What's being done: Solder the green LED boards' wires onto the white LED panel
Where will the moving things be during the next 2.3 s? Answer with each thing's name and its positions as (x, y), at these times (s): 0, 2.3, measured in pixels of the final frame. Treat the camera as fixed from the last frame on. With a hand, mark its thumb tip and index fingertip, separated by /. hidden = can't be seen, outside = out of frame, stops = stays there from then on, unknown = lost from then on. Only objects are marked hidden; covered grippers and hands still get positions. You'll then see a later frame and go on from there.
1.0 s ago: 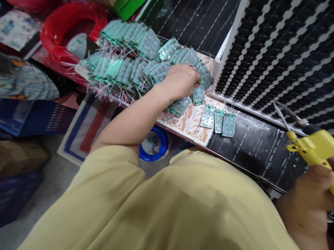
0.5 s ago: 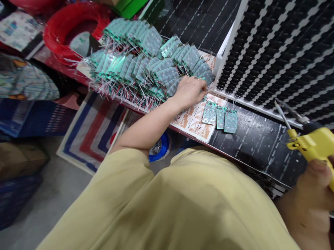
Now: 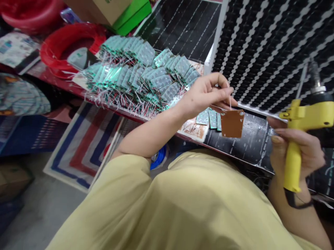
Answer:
yellow soldering gun: (302, 122) (307, 115)
green LED board with wires: (232, 124) (226, 125)
left hand: (238, 85)/(228, 92) (237, 108)/(236, 108)
right hand: (263, 138)/(274, 132) (320, 122)/outside

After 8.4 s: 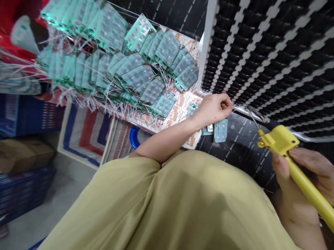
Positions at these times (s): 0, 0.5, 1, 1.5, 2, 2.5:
yellow soldering gun: hidden hidden (299, 157) (316, 177) (326, 181) outside
green LED board with wires: hidden hidden hidden hidden (179, 91) (271, 182)
left hand: (228, 108)/(230, 110) (229, 107)/(229, 110) (195, 90)/(189, 89) (195, 96)/(190, 85) (186, 91)/(179, 85) (254, 168)/(259, 169)

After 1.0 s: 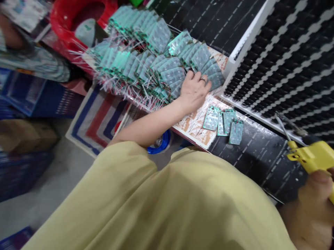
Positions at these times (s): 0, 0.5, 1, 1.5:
yellow soldering gun: (316, 158) outside outside outside
green LED board with wires: hidden hidden (207, 91) (289, 177)
left hand: (218, 93)/(211, 92) (216, 99)/(211, 89) (216, 91)/(207, 87) (273, 163)/(277, 165)
right hand: (305, 172)/outside (319, 184)/outside unknown

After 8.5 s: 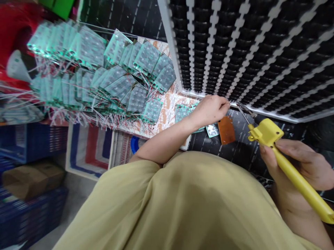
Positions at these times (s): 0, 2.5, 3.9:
yellow soldering gun: (270, 138) (319, 158) (304, 155)
green LED board with wires: hidden (240, 155) (256, 150)
left hand: (227, 104)/(226, 114) (243, 137)/(241, 134) (276, 131)/(260, 126)
right hand: (257, 147)/(275, 152) (256, 171)/(274, 162) (260, 153)/(274, 158)

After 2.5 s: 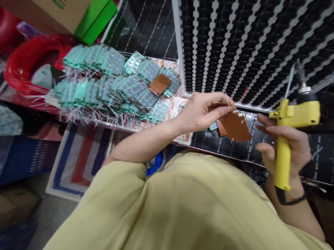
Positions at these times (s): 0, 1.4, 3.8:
yellow soldering gun: (290, 119) (283, 125) (268, 126)
green LED board with wires: (236, 126) (249, 129) (230, 125)
left hand: (235, 109)/(234, 111) (259, 109)/(249, 111) (231, 104)/(231, 107)
right hand: (251, 143)/(263, 133) (252, 132)/(263, 131) (260, 134)/(273, 134)

